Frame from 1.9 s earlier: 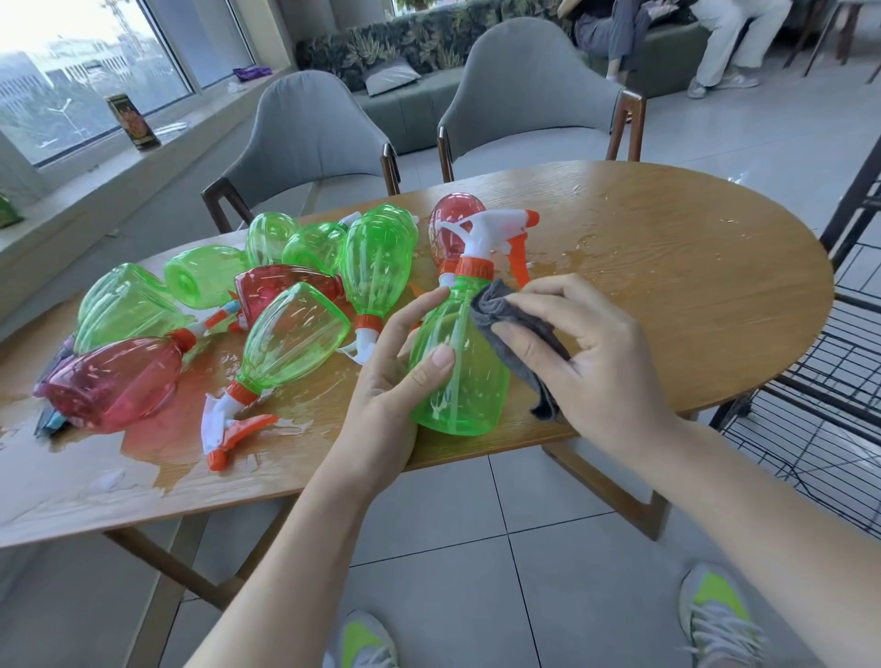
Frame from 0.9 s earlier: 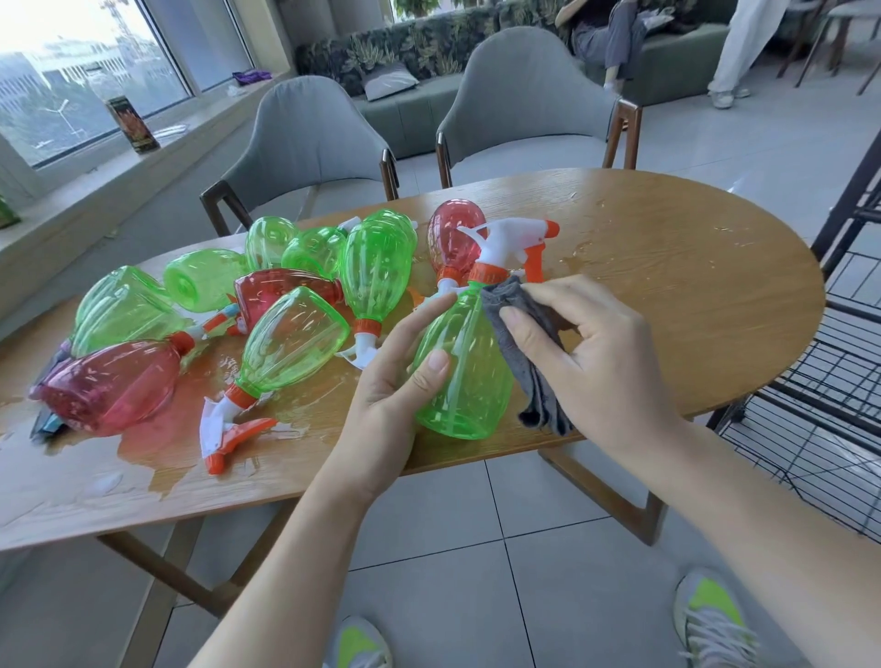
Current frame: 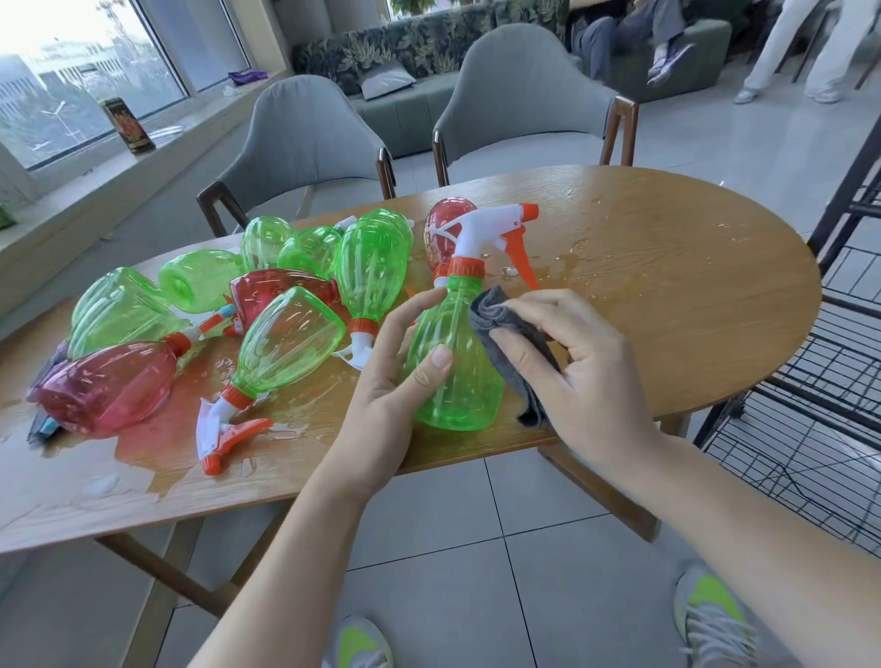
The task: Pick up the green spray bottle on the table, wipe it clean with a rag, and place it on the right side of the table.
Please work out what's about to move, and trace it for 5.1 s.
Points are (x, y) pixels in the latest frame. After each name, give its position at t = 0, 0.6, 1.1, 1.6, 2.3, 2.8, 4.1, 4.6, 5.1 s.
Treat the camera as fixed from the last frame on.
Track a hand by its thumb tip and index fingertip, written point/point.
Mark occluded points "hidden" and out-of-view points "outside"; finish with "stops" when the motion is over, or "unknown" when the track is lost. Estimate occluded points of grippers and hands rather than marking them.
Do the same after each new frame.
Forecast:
green spray bottle: (458, 347) (443, 345) (446, 347) (445, 342) (447, 349) (457, 350) hidden (437, 268) (423, 269)
dark gray rag: (504, 342) (468, 350) (493, 365) (465, 410) (498, 370) (504, 353) hidden (505, 324) (584, 297)
left hand: (457, 349)/(448, 295) (445, 347)/(436, 300) (416, 350)/(451, 304) (417, 337)/(436, 300) (439, 339)/(434, 300) (448, 364)/(443, 299) unknown
right hand: (506, 332)/(500, 310) (486, 353)/(476, 329) (501, 347)/(495, 324) (481, 409)/(463, 392) (500, 344)/(494, 320) (503, 337)/(493, 312) unknown

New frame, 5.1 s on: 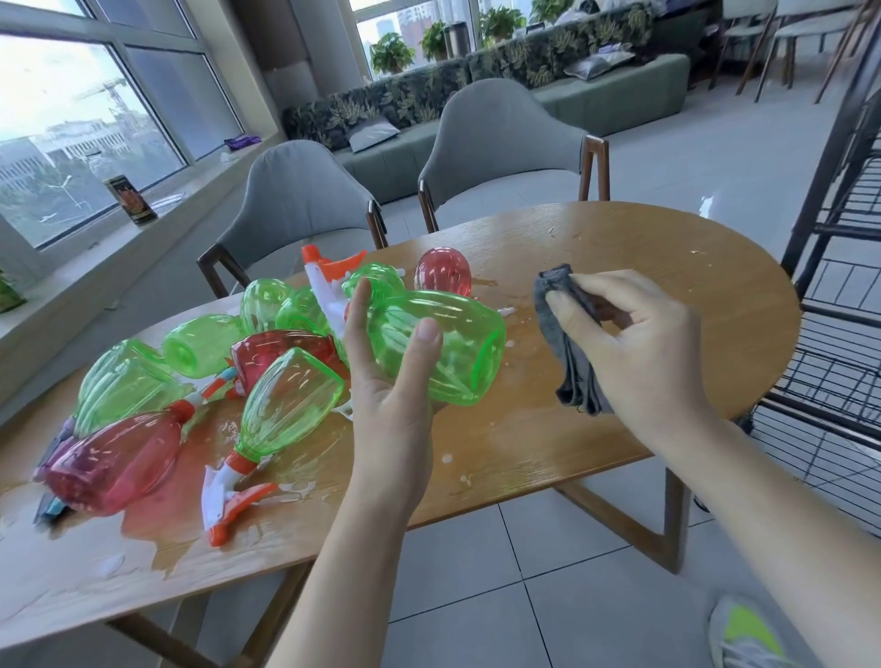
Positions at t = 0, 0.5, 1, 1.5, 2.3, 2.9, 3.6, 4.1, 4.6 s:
green spray bottle: (410, 331) (476, 352) (523, 354) (523, 357) (491, 350) (491, 356) (473, 355) (497, 369) (515, 375)
dark gray rag: (567, 342) (581, 317) (578, 269) (604, 268) (579, 335) (571, 310) (574, 360) (614, 290) (590, 281)
left hand: (443, 320)/(373, 275) (522, 374)/(478, 312) (555, 413)/(502, 322) (556, 415)/(503, 326) (524, 398)/(468, 323) (521, 407)/(466, 327) (505, 407)/(451, 326) (509, 437)/(478, 339) (508, 438)/(497, 346)
right hand: (563, 298)/(563, 281) (577, 277)/(577, 259) (573, 260)/(570, 241) (600, 257)/(601, 238) (570, 327)/(569, 309) (573, 270)/(567, 256) (560, 327)/(550, 304) (609, 264)/(590, 262) (578, 278)/(557, 276)

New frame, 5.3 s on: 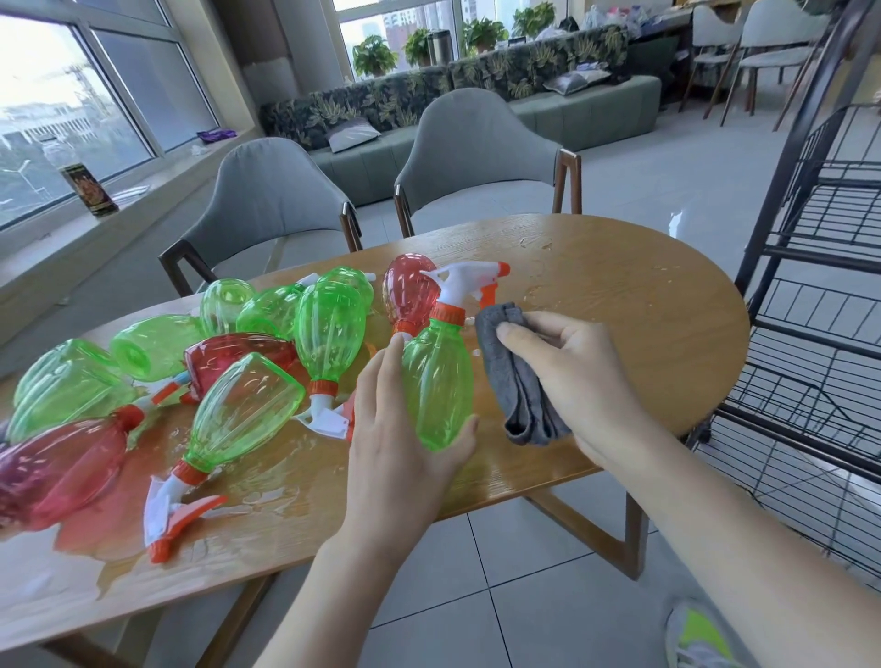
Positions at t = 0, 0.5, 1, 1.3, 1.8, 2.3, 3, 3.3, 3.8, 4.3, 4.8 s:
green spray bottle: (439, 368) (454, 376) (474, 364) (478, 380) (470, 375) (467, 377) (464, 376) (458, 384) (459, 374) (471, 376) (470, 374)
dark gray rag: (516, 377) (516, 368) (534, 334) (536, 347) (517, 333) (517, 329) (507, 327) (478, 317) (519, 334) (493, 269) (488, 285)
left hand: (470, 422)/(397, 336) (490, 445)/(444, 346) (505, 448)/(483, 360) (507, 427)/(458, 333) (508, 428)/(455, 334) (498, 418)/(448, 332) (506, 423)/(445, 326) (507, 423)/(446, 329) (488, 412)/(441, 330) (495, 424)/(451, 332) (500, 422)/(450, 329)
right hand: (503, 327)/(493, 324) (508, 317)/(494, 311) (475, 315)/(495, 317) (481, 322)/(485, 315) (462, 314)/(483, 342) (468, 313)/(510, 365) (499, 309)/(498, 289) (463, 324)/(461, 301) (516, 332)/(506, 316) (501, 248)/(511, 208) (493, 271)/(496, 242)

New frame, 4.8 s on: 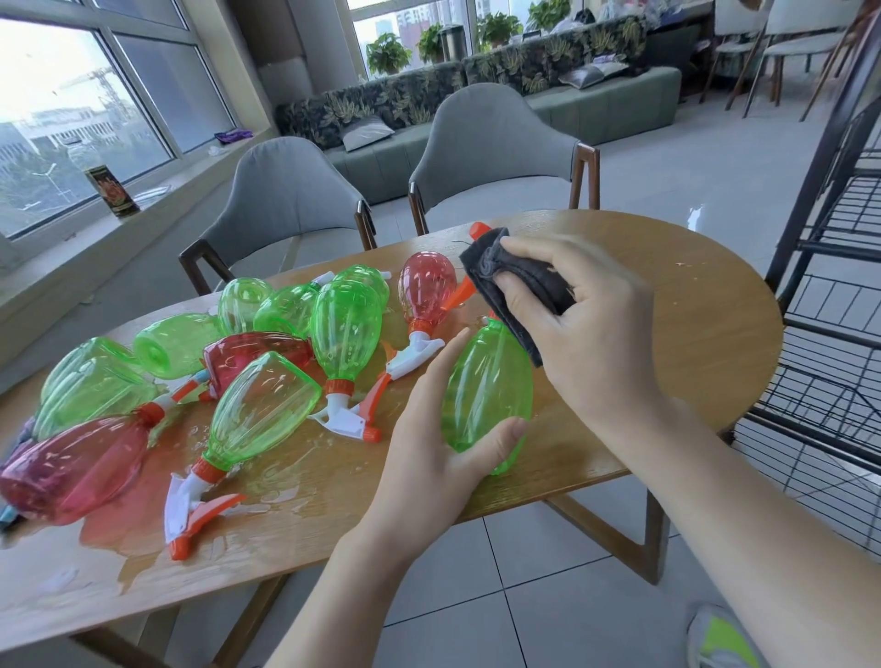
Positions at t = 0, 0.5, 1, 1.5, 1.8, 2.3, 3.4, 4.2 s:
green spray bottle: (490, 375) (497, 375) (496, 376) (476, 388) (496, 377) (486, 374) (602, 271) (591, 179)
dark gray rag: (509, 284) (528, 257) (537, 274) (469, 319) (541, 274) (534, 309) (686, 328) (705, 301)
left hand: (521, 424)/(469, 328) (525, 429)/(477, 333) (526, 428)/(475, 333) (520, 423)/(464, 332) (522, 428)/(474, 335) (510, 425)/(464, 335) (624, 305)/(565, 241) (616, 206)/(568, 175)
right hand: (515, 269)/(518, 239) (549, 233)/(552, 206) (531, 262)/(543, 240) (467, 322)/(469, 298) (540, 263)/(543, 243) (523, 294)/(522, 272) (691, 279)/(697, 268) (701, 262)/(707, 252)

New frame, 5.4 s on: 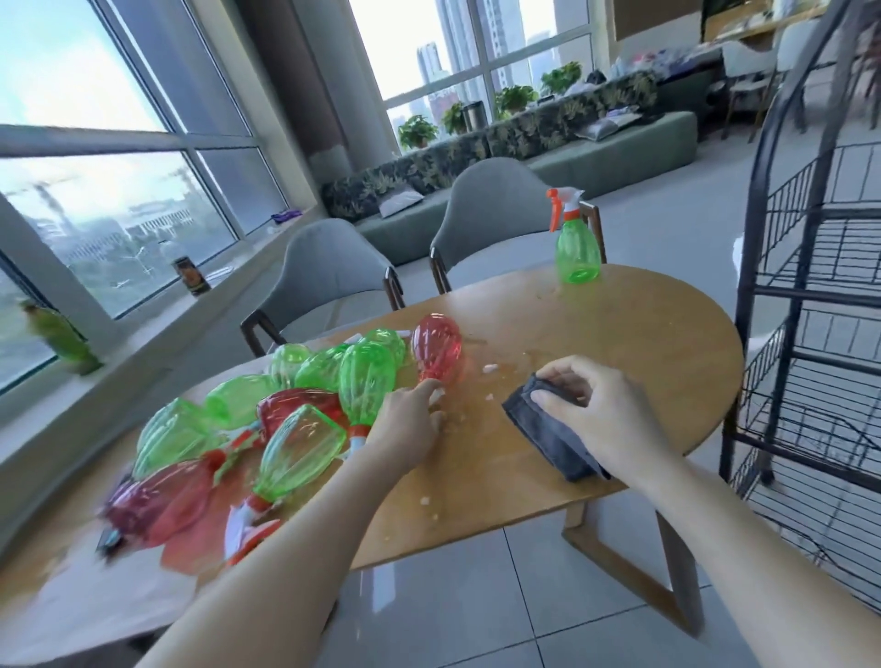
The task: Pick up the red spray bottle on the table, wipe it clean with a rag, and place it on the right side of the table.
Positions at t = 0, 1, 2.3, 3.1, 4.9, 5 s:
red spray bottle: (435, 357) (444, 387) (456, 405) (469, 402) hidden hidden
dark gray rag: (551, 430) (555, 449) (545, 425) (502, 405) hidden hidden
left hand: (436, 411)/(440, 384) (465, 397)/(454, 362) (485, 441)/(441, 368) (500, 448)/(448, 375) unknown
right hand: (537, 394)/(538, 383) (543, 423)/(543, 407) (540, 393)/(543, 372) (487, 377)/(484, 358) unknown

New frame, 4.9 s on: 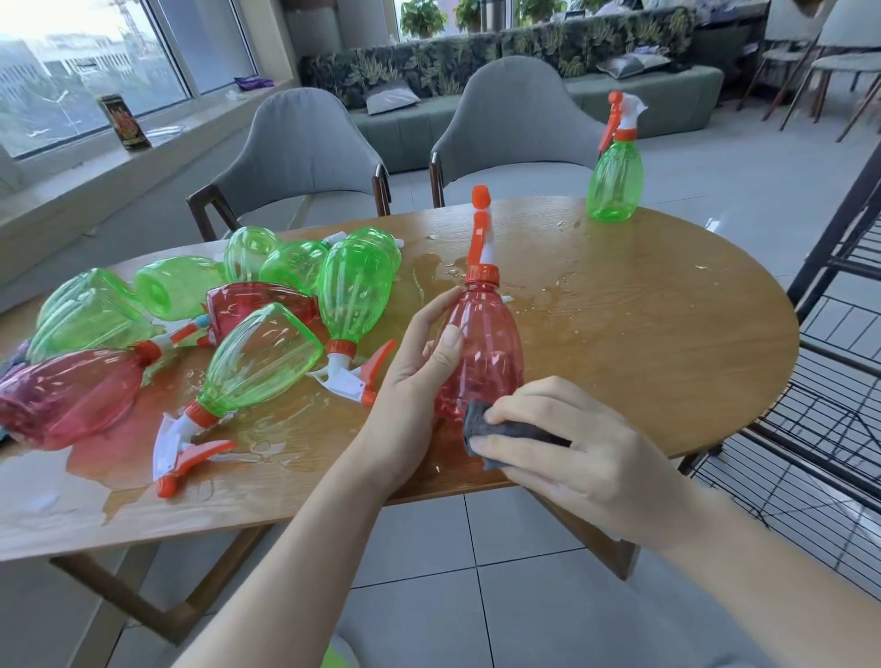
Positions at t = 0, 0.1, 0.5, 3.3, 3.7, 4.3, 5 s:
red spray bottle: hidden hidden (490, 383) (474, 372) (470, 375) (460, 376) (463, 372)
dark gray rag: hidden hidden (542, 356) (524, 366) (516, 374) (498, 377) (516, 375)

